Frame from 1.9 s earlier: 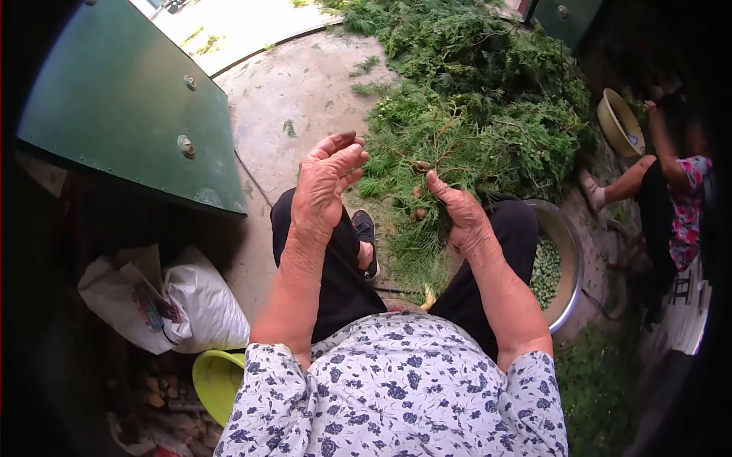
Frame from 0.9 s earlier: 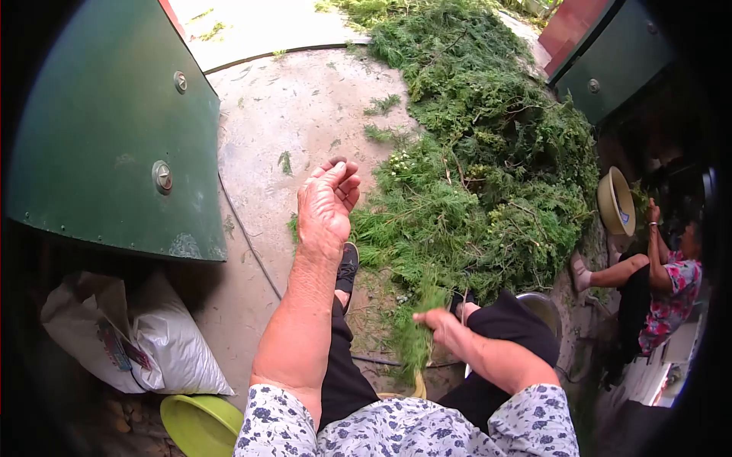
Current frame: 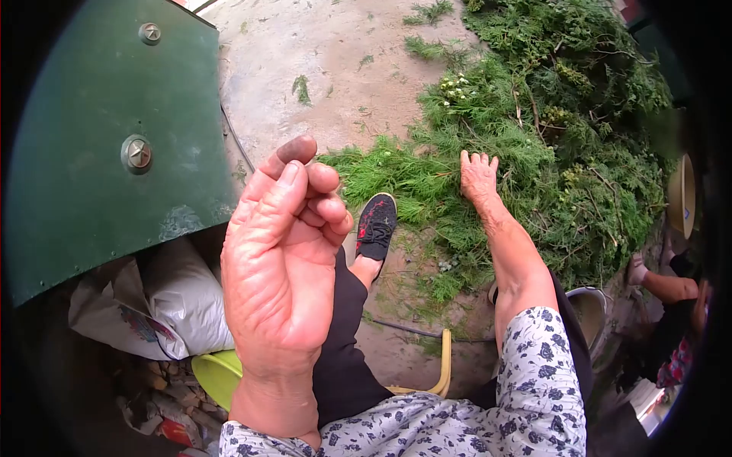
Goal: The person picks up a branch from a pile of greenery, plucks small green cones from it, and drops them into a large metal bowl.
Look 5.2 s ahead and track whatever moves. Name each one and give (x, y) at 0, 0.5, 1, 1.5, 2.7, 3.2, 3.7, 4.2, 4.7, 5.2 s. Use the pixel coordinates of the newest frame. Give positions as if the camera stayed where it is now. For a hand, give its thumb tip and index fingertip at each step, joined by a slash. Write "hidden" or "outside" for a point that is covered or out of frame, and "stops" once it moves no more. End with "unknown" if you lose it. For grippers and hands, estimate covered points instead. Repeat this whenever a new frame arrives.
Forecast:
large forked cypress branch: (469, 183) (519, 185) (636, 308) hidden (686, 256) hidden hidden (633, 320) (622, 378) (620, 423)
left hand: (284, 165)/(304, 143) (296, 179)/(311, 152) (419, 184)/(425, 159) (568, 260)/(563, 205) (475, 164)/(482, 147) (568, 229)/(557, 243) (600, 177)/(537, 152) (558, 146)/(492, 126) (598, 246)/(582, 221) (619, 305)/(610, 289)
right hand: (466, 170)/(467, 157) (561, 132)/(560, 135) (681, 238)/(683, 219) (686, 270)/(670, 249) (621, 260)/(620, 234) (624, 260)/(635, 233) (589, 290)/(602, 248) (543, 305)/(554, 261) (662, 298)/(672, 281) (653, 280)/(633, 287)

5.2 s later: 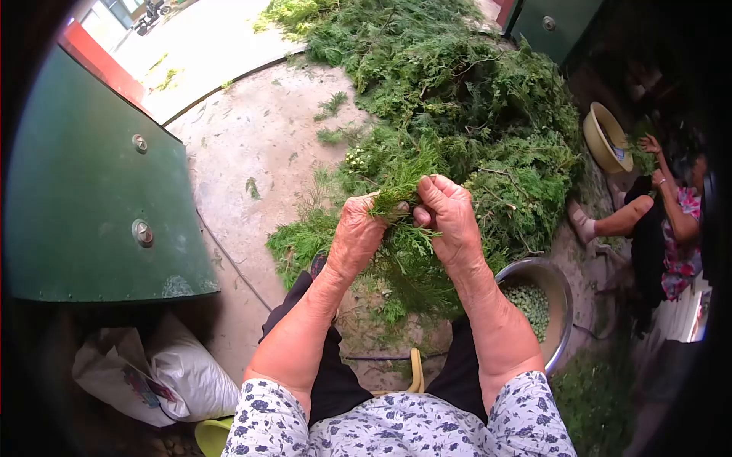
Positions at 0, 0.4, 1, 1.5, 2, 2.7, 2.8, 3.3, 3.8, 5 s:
large forked cypress branch: (406, 234) (404, 243) (419, 253) (380, 199) (371, 197) (361, 175) (363, 161) (376, 202) (393, 217) (395, 217)
left hand: (407, 203)/(408, 203) (412, 210)/(416, 208) (403, 224)/(409, 217) (334, 176)/(344, 177) (309, 168)/(320, 175) (309, 158)/(328, 159) (318, 162)/(326, 167) (393, 192)/(380, 170) (394, 214)/(395, 201) (373, 207)/(378, 183)
right hand: (424, 176)/(422, 192) (436, 180)/(432, 201) (481, 157)/(476, 161) (501, 160)/(492, 157) (480, 191)/(477, 177) (389, 217)/(384, 201) (393, 205)/(390, 187) (389, 216)/(389, 212) (391, 210)/(391, 189) (402, 203)/(398, 224)

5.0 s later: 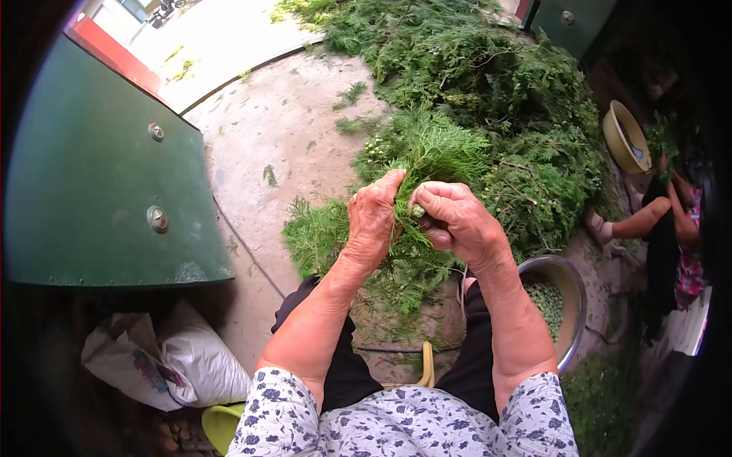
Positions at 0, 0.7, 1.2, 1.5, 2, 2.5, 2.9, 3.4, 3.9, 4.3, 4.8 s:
large forked cypress branch: (414, 206) (340, 168) (369, 186) (386, 173) (394, 178) (397, 212) (380, 224) (390, 221) (391, 233) (394, 222) (377, 244)
handful of small green cones: (419, 211) hidden hidden hidden hidden hidden hidden (448, 170) (472, 171) (489, 172) (507, 174)
left hand: (391, 195)/(396, 171) (291, 160)/(319, 153) (326, 158)/(352, 162) (312, 170)/(342, 154) (307, 162)/(300, 155) (395, 168)/(400, 169) (392, 172)/(395, 175) (398, 176)/(403, 173) (420, 195)/(416, 182) (428, 199)/(424, 184) (340, 160)/(349, 158)
right hand: (421, 191)/(417, 212) (450, 172)/(445, 174) (414, 201)/(415, 188) (430, 184)/(435, 170) (450, 169)/(451, 157) (409, 191)/(411, 179) (411, 181)/(407, 181) (465, 150)/(448, 159) (463, 151)/(456, 150) (455, 157)/(462, 158) (523, 147)/(501, 152)

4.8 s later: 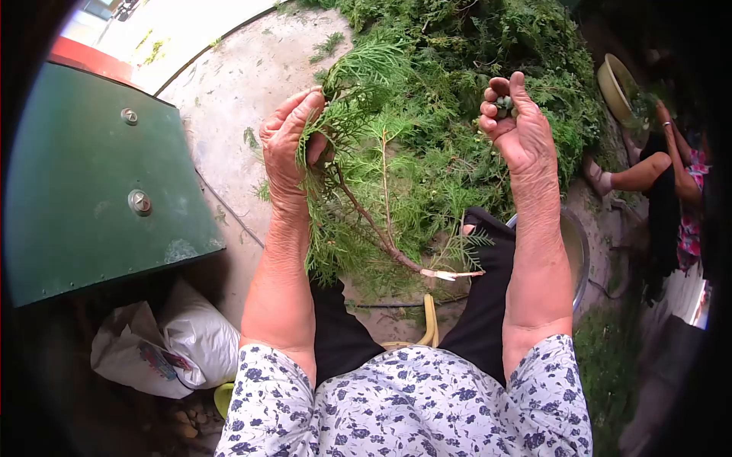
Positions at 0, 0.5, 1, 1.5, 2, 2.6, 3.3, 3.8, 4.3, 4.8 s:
large forked cypress branch: (360, 189) (325, 176) (343, 172) (359, 127) (368, 63) (335, 56) (298, 104) (364, 116) (402, 314) hidden
left hand: (309, 98)/(320, 96) (268, 87)/(286, 82) (301, 102)/(300, 75) (207, 105)/(224, 99) (214, 123)/(224, 117) (221, 118)/(246, 109) (184, 135)/(200, 121) (170, 163)/(175, 154) (183, 161)/(189, 152) (183, 156)/(189, 148)
right hand: (519, 77)/(495, 83) (575, 230)/(577, 230) (416, 234)/(415, 177) (431, 145)/(437, 126) (478, 126)/(479, 142) (464, 130)/(459, 144) (455, 126)/(454, 108) (462, 169)/(478, 132) (432, 291)/(443, 279) outside

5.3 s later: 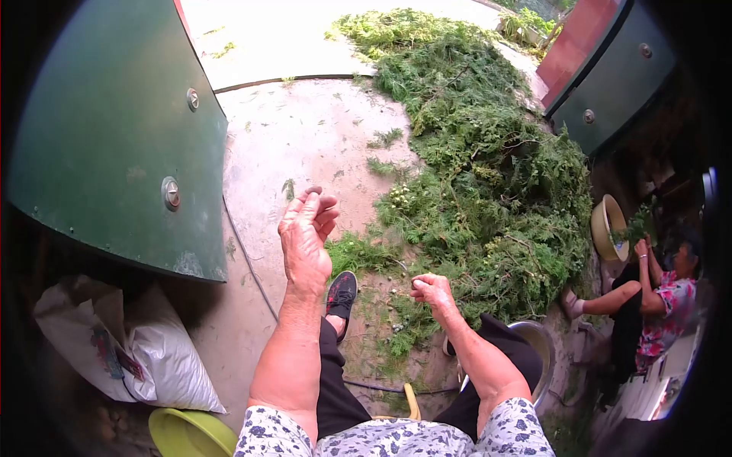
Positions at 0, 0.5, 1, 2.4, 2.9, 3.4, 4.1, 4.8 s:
bright green cypress branch: (357, 251) (357, 251) (357, 251) (414, 221) (429, 232) (423, 231) (421, 245) (429, 250)
left hand: (314, 196)/(318, 190) (458, 335)/(456, 327) (447, 328)/(441, 323) (463, 251)/(460, 218) (477, 261)/(476, 247) (482, 259)/(482, 239) (485, 253)/(482, 241) (491, 253)/(487, 248)
right hand: (416, 279)/(413, 279) (388, 290)/(388, 290) (390, 266)/(397, 259) (511, 245)/(497, 245) (475, 248)/(474, 249) (517, 236)/(511, 234) (490, 254)/(485, 249) (499, 251)/(497, 242)

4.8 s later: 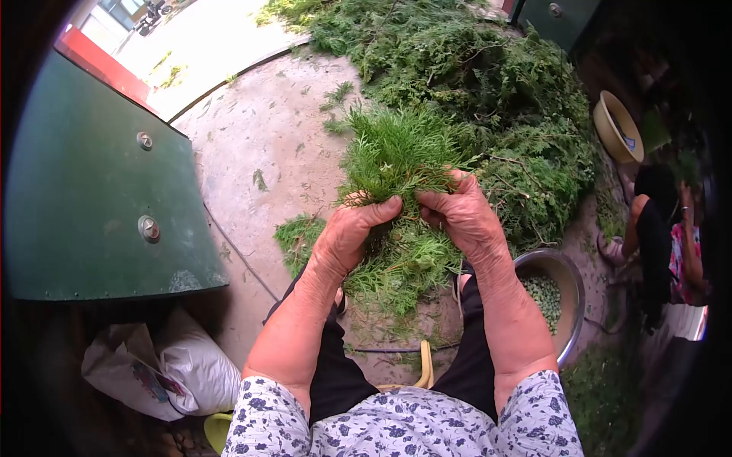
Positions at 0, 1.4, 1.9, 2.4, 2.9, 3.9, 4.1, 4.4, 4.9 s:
bright green cypress branch: (398, 197) (404, 193) (400, 202) (403, 206) (374, 189) (408, 217) (402, 206) (372, 185) (375, 179)
left hand: (398, 194)/(408, 186) (413, 198)/(417, 196) (412, 209)/(412, 203) (414, 214)/(416, 207) (378, 181)/(373, 178) (382, 211)/(382, 206) (369, 204)/(375, 189) (353, 177)/(353, 171) (387, 178)/(388, 177)
right hand: (417, 187)/(417, 175) (434, 186)/(432, 171) (436, 168)/(431, 161) (452, 153)/(445, 160) (442, 170)/(437, 178) (399, 206)/(396, 195) (427, 177)/(426, 168) (456, 167)/(449, 177) (397, 209)/(398, 213)

